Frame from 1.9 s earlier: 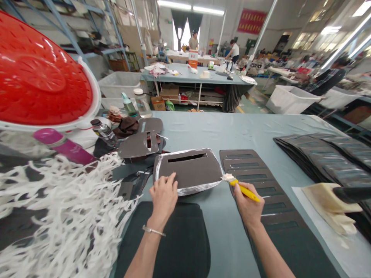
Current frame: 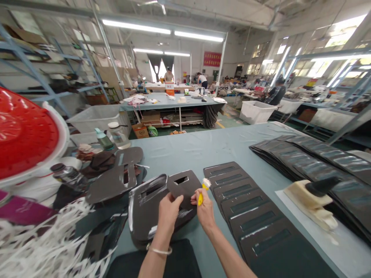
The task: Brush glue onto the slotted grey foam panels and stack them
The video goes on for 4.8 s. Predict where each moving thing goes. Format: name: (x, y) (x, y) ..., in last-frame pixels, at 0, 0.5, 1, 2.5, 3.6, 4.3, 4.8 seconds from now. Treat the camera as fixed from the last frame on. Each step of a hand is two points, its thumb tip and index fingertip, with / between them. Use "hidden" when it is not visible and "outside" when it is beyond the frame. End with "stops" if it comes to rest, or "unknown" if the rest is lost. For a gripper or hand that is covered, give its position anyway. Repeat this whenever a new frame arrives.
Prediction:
yellow-handled glue brush: (203, 193) (239, 211) (359, 272) (337, 256) (337, 256) (336, 256) (352, 261)
slotted grey foam panel: (183, 198) (215, 276) outside outside outside outside outside
left hand: (184, 195)/(183, 193) outside/(215, 255) outside outside outside outside outside
right hand: (199, 192)/(195, 194) (232, 215)/(230, 211) (347, 273)/(346, 269) (330, 261)/(328, 257) (334, 264)/(329, 258) (335, 265)/(328, 258) (341, 263)/(336, 254)

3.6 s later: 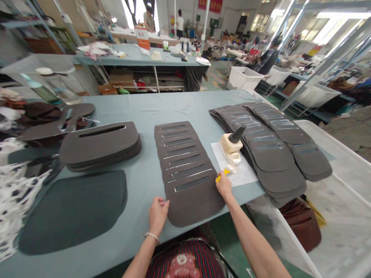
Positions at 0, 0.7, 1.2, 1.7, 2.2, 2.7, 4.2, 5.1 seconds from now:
yellow-handled glue brush: (223, 175) (223, 175) (223, 173) (181, 188) (218, 175) (213, 178) (209, 164) (204, 162)
left hand: (168, 200)/(164, 201) (167, 201)/(164, 201) (170, 202)/(168, 197) (173, 206)/(171, 198) (173, 206)/(171, 198) (173, 206)/(170, 198) (170, 192)/(171, 184) (169, 189)/(169, 182)
right hand: (219, 179)/(219, 176) (220, 179)/(219, 177) (215, 174)/(218, 171) (186, 185)/(184, 186) (214, 174)/(213, 176) (207, 177)/(208, 178) (206, 163)/(206, 164) (203, 162)/(202, 163)

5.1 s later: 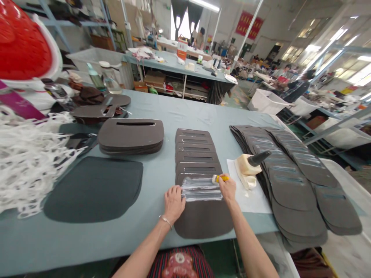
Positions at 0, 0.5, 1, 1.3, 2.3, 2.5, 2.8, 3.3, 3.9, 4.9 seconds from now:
yellow-handled glue brush: (222, 178) (208, 169) (226, 170) (207, 174) (225, 188) (232, 188) (232, 184) (220, 185) (234, 188) (235, 198)
left hand: (183, 195)/(183, 188) (184, 188)/(185, 180) (185, 187)/(186, 180) (186, 187)/(186, 181) (186, 203)/(187, 196) (186, 203)/(187, 196) (186, 203)/(187, 197) (185, 204)/(187, 197) (184, 202)/(185, 195) (179, 204)/(181, 198)
right hand: (221, 178)/(220, 179) (203, 169)/(201, 169) (222, 170)/(220, 171) (209, 173)/(207, 173) (224, 188)/(221, 188) (234, 188)/(231, 189) (233, 185)/(231, 184) (221, 185)/(218, 185) (230, 186)/(227, 186) (234, 195)/(232, 196)

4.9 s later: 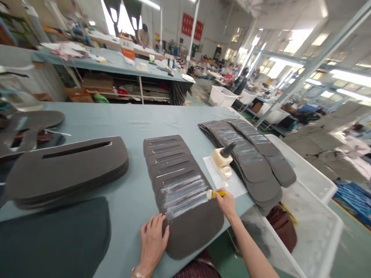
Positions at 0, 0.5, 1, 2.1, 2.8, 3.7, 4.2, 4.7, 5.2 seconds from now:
yellow-handled glue brush: (217, 194) (237, 171) (234, 175) (174, 177) (166, 169) (181, 160) (191, 157) (169, 163) (191, 158)
right hand: (216, 192)/(214, 193) (238, 170)/(236, 171) (234, 173)/(232, 174) (179, 174)/(178, 175) (169, 167)/(168, 168) (179, 160)/(178, 161) (191, 156)/(190, 157) (167, 164)/(164, 164) (192, 157)/(190, 158)

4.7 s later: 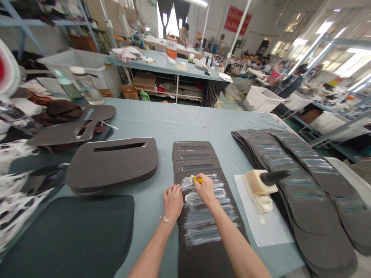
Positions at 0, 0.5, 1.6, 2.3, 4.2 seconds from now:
yellow-handled glue brush: (198, 180) (224, 178) (224, 195) (235, 200) (293, 224)
left hand: (180, 192)/(183, 188) (181, 192)/(183, 188) (182, 214)/(185, 208) (182, 220)/(187, 216) unknown
right hand: (195, 182)/(192, 181) (225, 178)/(222, 177) (224, 196)/(221, 195) (232, 199)/(230, 199) (296, 222)/(290, 222)

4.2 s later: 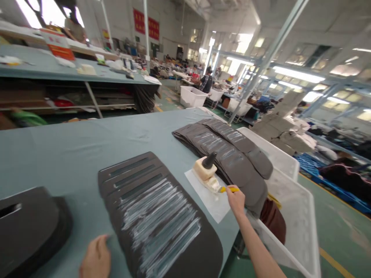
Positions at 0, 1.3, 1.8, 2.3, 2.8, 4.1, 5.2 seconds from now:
yellow-handled glue brush: (229, 190) (131, 187) (148, 169) (157, 164) (118, 176) (148, 158) (189, 170)
right hand: (230, 188)/(228, 189) (136, 184)/(134, 185) (146, 169)/(147, 171) (154, 164)/(154, 165) (121, 173)/(119, 174) (146, 158)/(145, 159) (189, 167)/(190, 169)

